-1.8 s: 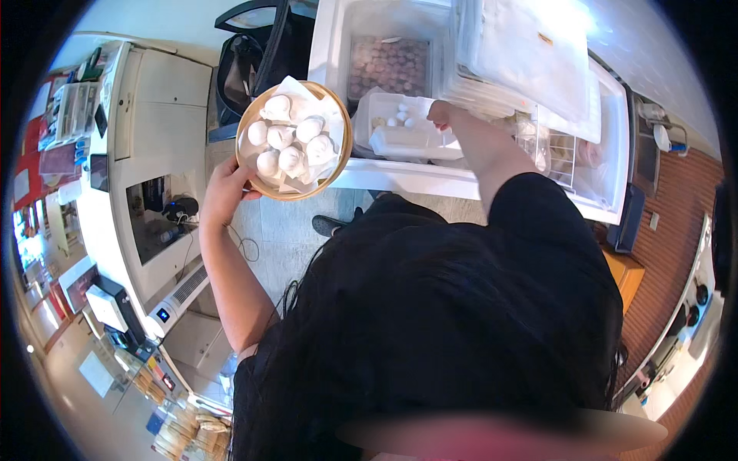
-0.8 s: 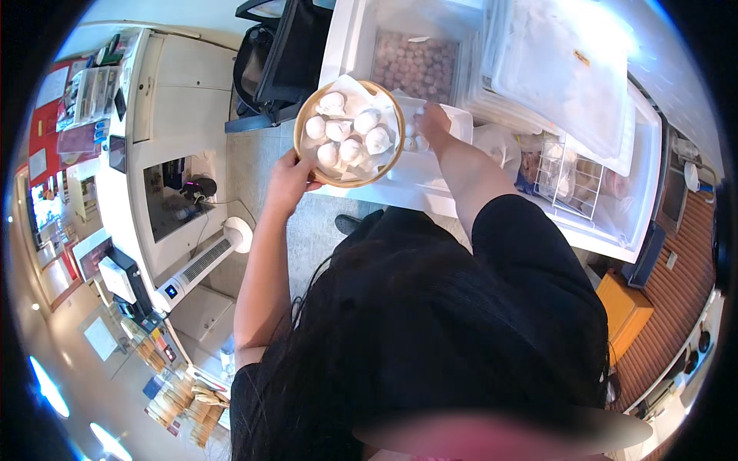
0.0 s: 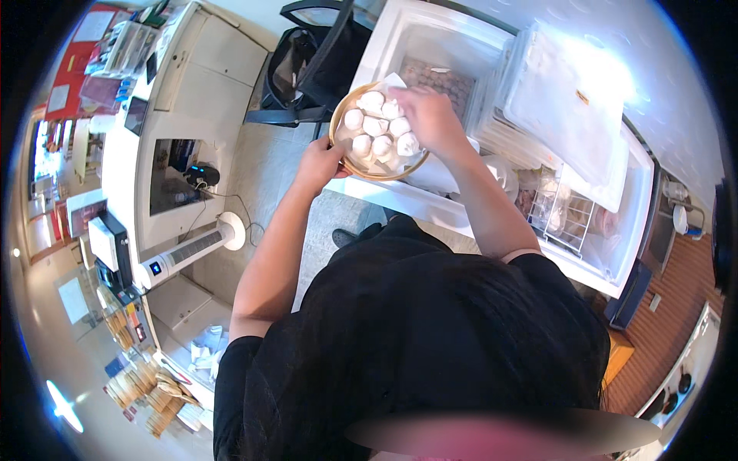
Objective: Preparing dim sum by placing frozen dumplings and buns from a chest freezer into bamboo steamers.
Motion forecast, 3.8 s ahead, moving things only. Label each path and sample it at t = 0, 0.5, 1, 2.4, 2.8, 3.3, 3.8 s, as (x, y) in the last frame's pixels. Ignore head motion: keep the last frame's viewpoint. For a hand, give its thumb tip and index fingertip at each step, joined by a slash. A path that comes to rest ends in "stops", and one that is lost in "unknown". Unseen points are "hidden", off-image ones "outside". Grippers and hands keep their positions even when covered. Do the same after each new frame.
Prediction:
bamboo steamer basket of dumplings: (379, 131) (267, 181) (195, 296) (159, 353) (158, 373) (150, 375) (137, 375)
white dumpling: (392, 108) (266, 150) (182, 283) (149, 347) (151, 369) (142, 369) (130, 370)
left hand: (345, 143)/(346, 148) (241, 217)/(250, 211) (197, 321)/(203, 316) (168, 370)/(171, 366) (165, 388)/(169, 385) (156, 391)/(159, 389) (144, 391)/(147, 389)
right hand: (404, 102)/(396, 93) (360, 114)/(350, 105) (212, 282)/(205, 285) (146, 343)/(145, 347) (147, 359)/(147, 362) (116, 342)/(116, 344) (117, 321)/(110, 316)

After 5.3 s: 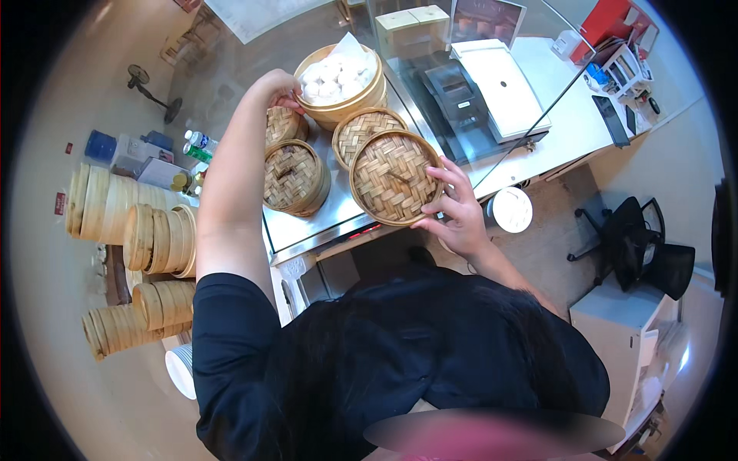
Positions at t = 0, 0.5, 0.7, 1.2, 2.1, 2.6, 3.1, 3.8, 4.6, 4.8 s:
small dark woven bamboo lid: (397, 176) (390, 166) (388, 165) (388, 168) (383, 172) (391, 166) (389, 162) (391, 165) (397, 165) (382, 159)
left hand: (301, 88)/(301, 91) (301, 88)/(303, 91) (303, 83)/(307, 89) (299, 86)/(305, 91) (301, 79)/(304, 84) (305, 72)/(303, 72) (386, 77)/(382, 50) (296, 88)/(293, 97) (309, 72)/(303, 70) (291, 60)/(285, 54)
right hand: (418, 225)/(430, 212) (414, 216)/(426, 202) (413, 215)/(424, 199) (412, 215)/(423, 202) (408, 218)/(418, 204) (412, 213)/(422, 199) (410, 209)/(420, 195) (412, 212)/(424, 198) (414, 212)/(426, 198) (407, 207)/(419, 192)

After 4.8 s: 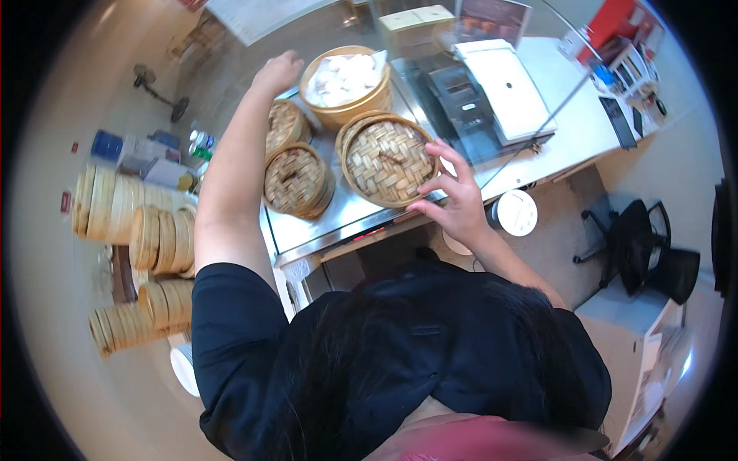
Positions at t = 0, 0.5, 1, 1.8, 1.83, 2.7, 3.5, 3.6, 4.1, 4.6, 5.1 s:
small dark woven bamboo lid: (389, 160) (379, 143) (270, 243) (244, 320) (244, 320) hidden hidden hidden hidden hidden hidden
large pale woven bamboo lid: hidden hidden (203, 337) (219, 312) (220, 314) (326, 68) (352, 67) (349, 67) (348, 69) (353, 67) (345, 68)
left hand: (301, 61)/(295, 55) (167, 167)/(160, 150) (177, 274)/(185, 264) (242, 304)/(234, 311) (239, 306)/(229, 313) (340, 100)/(339, 88) (356, 99)/(362, 85) (355, 100)/(360, 87) (358, 97)/(356, 89) (365, 58)/(351, 42) (315, 48)/(314, 42)
right hand: (412, 208)/(425, 193) (404, 175)/(415, 163) (324, 261)/(321, 237) (275, 314)/(265, 313) (272, 317)/(262, 315) (432, 167)/(427, 163) (425, 216)/(418, 211) (422, 218)/(415, 214) (405, 171)/(411, 150) (405, 174)/(413, 157) (396, 144)/(397, 118)

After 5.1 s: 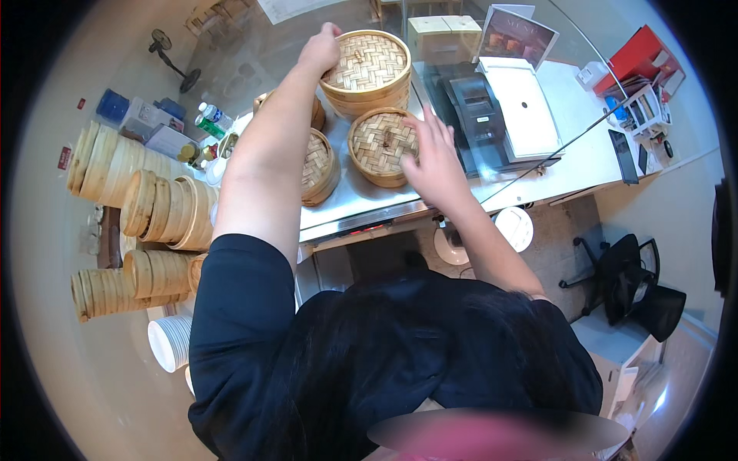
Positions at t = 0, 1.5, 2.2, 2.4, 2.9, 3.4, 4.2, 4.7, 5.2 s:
bamboo steamer basket of dumplings: (367, 85) (368, 77) (374, 82) (377, 81) (373, 81) (369, 68) (376, 79) (377, 80) (379, 72)
left hand: (339, 38)/(338, 31) (333, 46)/(334, 47) (338, 61)/(338, 58) (341, 60)/(341, 58) (337, 61)/(338, 56) (328, 54)/(326, 53) (342, 73)/(337, 69) (340, 76)/(340, 74) (319, 66)/(306, 60)
right hand: (407, 146)/(411, 121) (407, 50)/(414, 41) (406, 52)/(408, 45) (407, 52)/(413, 46) (404, 53)/(412, 46) (401, 30)/(396, 25) (396, 35)/(383, 28) (397, 37)/(386, 30) (385, 24)/(382, 14)

